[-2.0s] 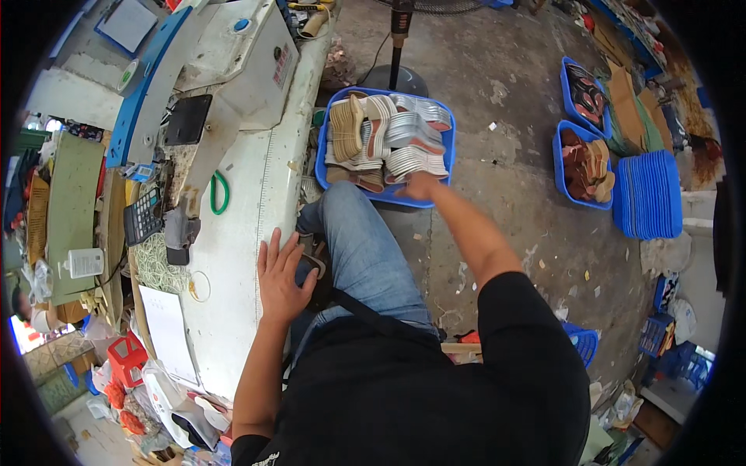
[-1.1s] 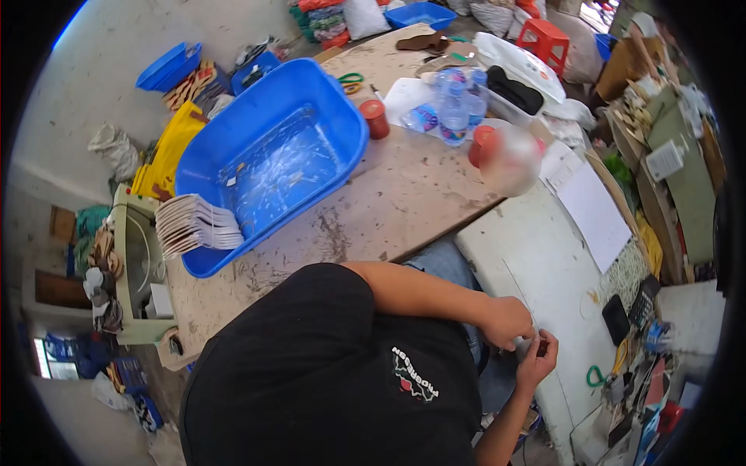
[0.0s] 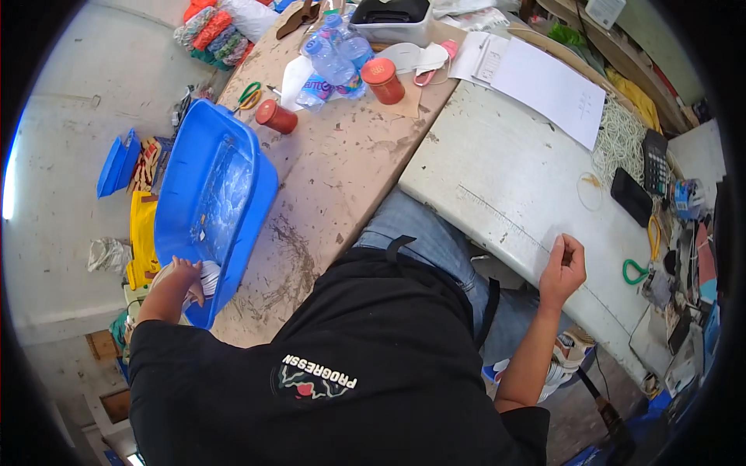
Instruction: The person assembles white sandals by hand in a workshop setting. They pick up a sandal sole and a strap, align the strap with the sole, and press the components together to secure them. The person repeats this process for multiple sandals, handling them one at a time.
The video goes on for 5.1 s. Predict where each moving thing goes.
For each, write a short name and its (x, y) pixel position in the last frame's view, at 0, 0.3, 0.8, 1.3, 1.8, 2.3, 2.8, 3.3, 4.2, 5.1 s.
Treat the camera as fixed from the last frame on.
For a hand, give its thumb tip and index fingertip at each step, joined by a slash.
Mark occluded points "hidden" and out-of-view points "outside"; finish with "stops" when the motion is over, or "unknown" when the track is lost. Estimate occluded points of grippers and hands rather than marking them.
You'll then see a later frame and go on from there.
stack of white-edged red insoles: (205, 280) (193, 283) (303, 139) (590, 261) (568, 193) (557, 186) (543, 205) (576, 248) (568, 242) (561, 237)
smaller stack of white-edged red insoles: hidden hidden hidden hidden hidden hidden hidden (514, 194) (506, 164) (498, 175)
thin white rubber band: hidden hidden (295, 110) (552, 215) (546, 190) (632, 156) (634, 179) stops
left hand: (194, 306)/(193, 254) (193, 296)/(187, 261) (231, 109)/(273, 87) (546, 209)/(558, 197) (558, 180)/(548, 193) (548, 194)/(554, 190) (556, 166)/(552, 183) (526, 178)/(531, 166) (526, 155)/(534, 106) (529, 163)/(559, 107)
right hand: (562, 240)/(563, 237) (555, 238)/(556, 236) (524, 234)/(533, 213) (577, 254)/(584, 224) (564, 208)/(568, 205) (629, 146)/(630, 153) (565, 188)/(557, 198) (594, 232)/(572, 218) (576, 213)/(576, 193) (590, 215)/(585, 200)

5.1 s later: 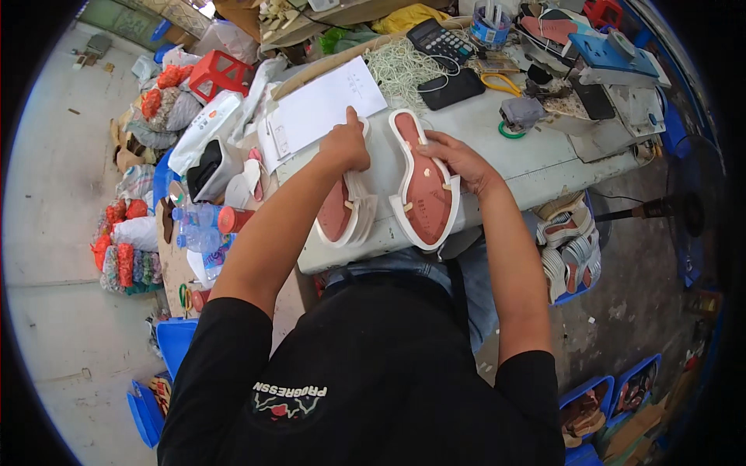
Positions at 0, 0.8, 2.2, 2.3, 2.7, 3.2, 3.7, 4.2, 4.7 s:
stack of white-edged red insoles: (422, 184) (390, 196) (412, 207) stops
white-edged red insole: hidden (390, 193) (425, 188) (424, 187) (435, 183) (435, 162) (461, 149) (452, 152) (482, 142)
left hand: (361, 166)/(341, 109) (347, 176)/(369, 133) (423, 189)/(430, 166) (422, 186)/(429, 163) (431, 185)/(432, 159) (432, 176)/(443, 171) (448, 176)/(458, 165) (450, 155)/(461, 149) (474, 133)/(460, 123)
right hand: (422, 146)/(423, 137) (383, 170)/(379, 167) (456, 168)/(455, 178) (454, 174)/(456, 174) (460, 178)/(466, 161) (476, 159)/(461, 154) (482, 191)/(497, 208) (495, 177)/(493, 183) (521, 166)/(508, 165)

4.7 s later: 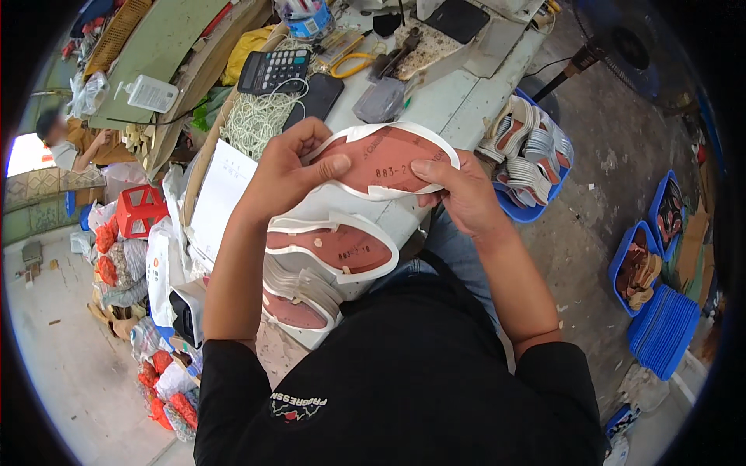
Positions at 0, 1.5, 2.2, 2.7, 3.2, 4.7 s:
white-edged red insole: (364, 163) (341, 151) (373, 137) (352, 203) (357, 224) (387, 177)
left hand: (349, 161)/(332, 157) (325, 148)/(329, 145) (367, 118)/(370, 109) (356, 224)/(358, 193) (357, 232)/(361, 212) (341, 248)/(333, 219)
right hand: (419, 159)/(407, 163) (371, 88)/(410, 108) (394, 144)/(407, 180) (355, 230)/(343, 182) (353, 247)/(342, 209) (362, 236)/(355, 215)

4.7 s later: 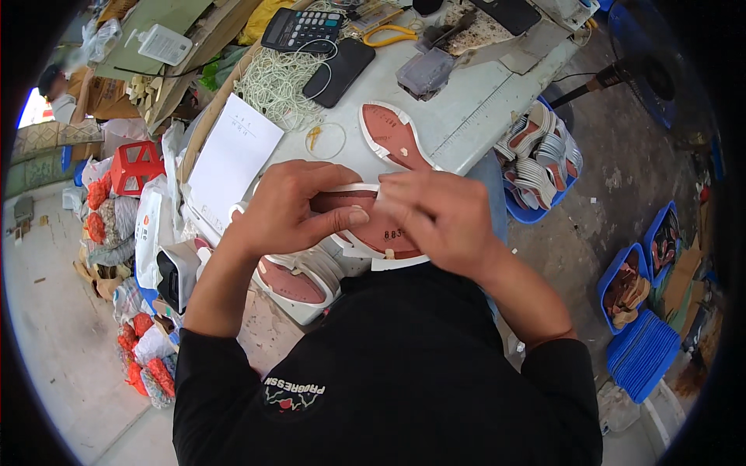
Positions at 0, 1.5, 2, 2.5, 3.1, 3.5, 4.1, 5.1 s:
white-edged red insole: (364, 216) (383, 180) (424, 100) (397, 68) (379, 109) (425, 128) (401, 114) (449, 203)
left hand: (358, 219)/(352, 187) (380, 190)/(391, 168) (387, 88)/(379, 79) (354, 52)/(356, 50) (344, 102)/(349, 103) (400, 127)/(403, 114) (377, 94)/(384, 91) (384, 198)/(391, 172)
right hand: (386, 208)/(382, 184) (402, 190)/(403, 187) (469, 116)/(456, 114) (430, 72)/(433, 85) (418, 61)/(448, 90) (430, 73)/(445, 88) (413, 136)/(423, 166) (400, 234)/(397, 181)

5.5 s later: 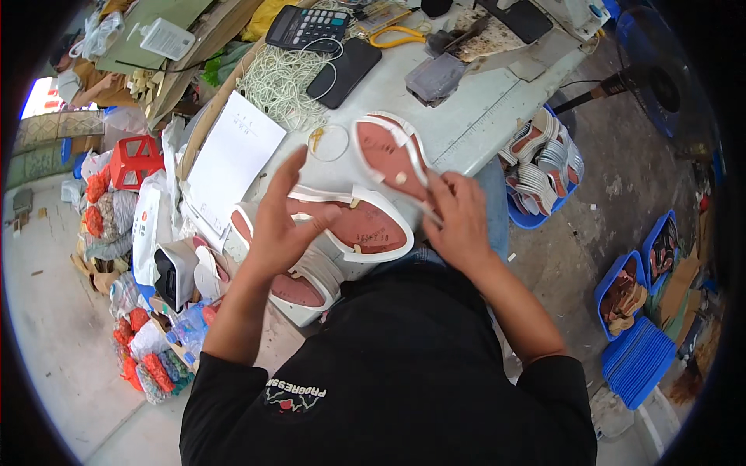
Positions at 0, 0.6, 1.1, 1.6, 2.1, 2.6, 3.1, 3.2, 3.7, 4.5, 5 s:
white-edged red insole: (399, 167) (388, 142) stops
white-edged red insole: (352, 221) (339, 225) (367, 224) (374, 219) (360, 187) (391, 177) (374, 164) (392, 180) (418, 125) (385, 73) (383, 118)
left hand: (331, 207)/(313, 158) (309, 233)/(317, 200) (355, 233)/(359, 191) (358, 216)/(357, 182) (356, 206)/(375, 180) (395, 222)/(394, 197) (380, 195)/(389, 179) (387, 196)/(399, 179) (391, 118)/(374, 109) (340, 59)/(344, 59) (355, 109)/(362, 106)
right hand: (424, 214)/(430, 169) (374, 224)/(375, 204) (388, 191)/(391, 194) (398, 206)/(399, 185) (419, 169)/(398, 180) (438, 215)/(463, 236) (441, 204)/(436, 195) (432, 191)/(424, 181) (472, 137)/(457, 150) (423, 68)/(449, 90) (423, 61)/(455, 84)

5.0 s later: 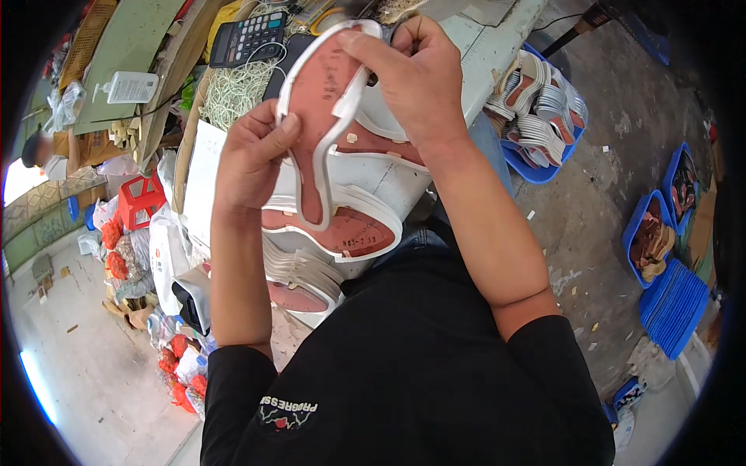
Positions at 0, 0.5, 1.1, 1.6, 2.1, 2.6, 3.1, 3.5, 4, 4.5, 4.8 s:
white-edged red insole: (318, 116) (366, 111) (303, 164) (296, 241) (323, 230) (351, 214) (328, 187) (342, 141) stops
white-edged red insole: (340, 231) (340, 231) (340, 231) (340, 231) (340, 231) (340, 231) (340, 231) (322, 231) (323, 226) (330, 218) (330, 219)
left hand: (294, 113)/(304, 107) (357, 103)/(364, 88) (305, 164)/(321, 144) (342, 227)/(331, 189) (356, 233)/(362, 209) (372, 222)/(376, 195) (295, 173)/(305, 150) (306, 238)/(307, 202) (301, 241)/(301, 209) (306, 235)/(310, 187) (311, 197)/(299, 154)
right hand: (345, 40)/(393, 53) (394, 101)/(404, 134) (365, 204)/(373, 163) (329, 271)/(305, 215) (361, 218)/(322, 204) (342, 165)/(337, 187) (396, 220)/(354, 162) (377, 166)/(354, 122) (359, 230)/(358, 194) (367, 152)/(367, 119) outside

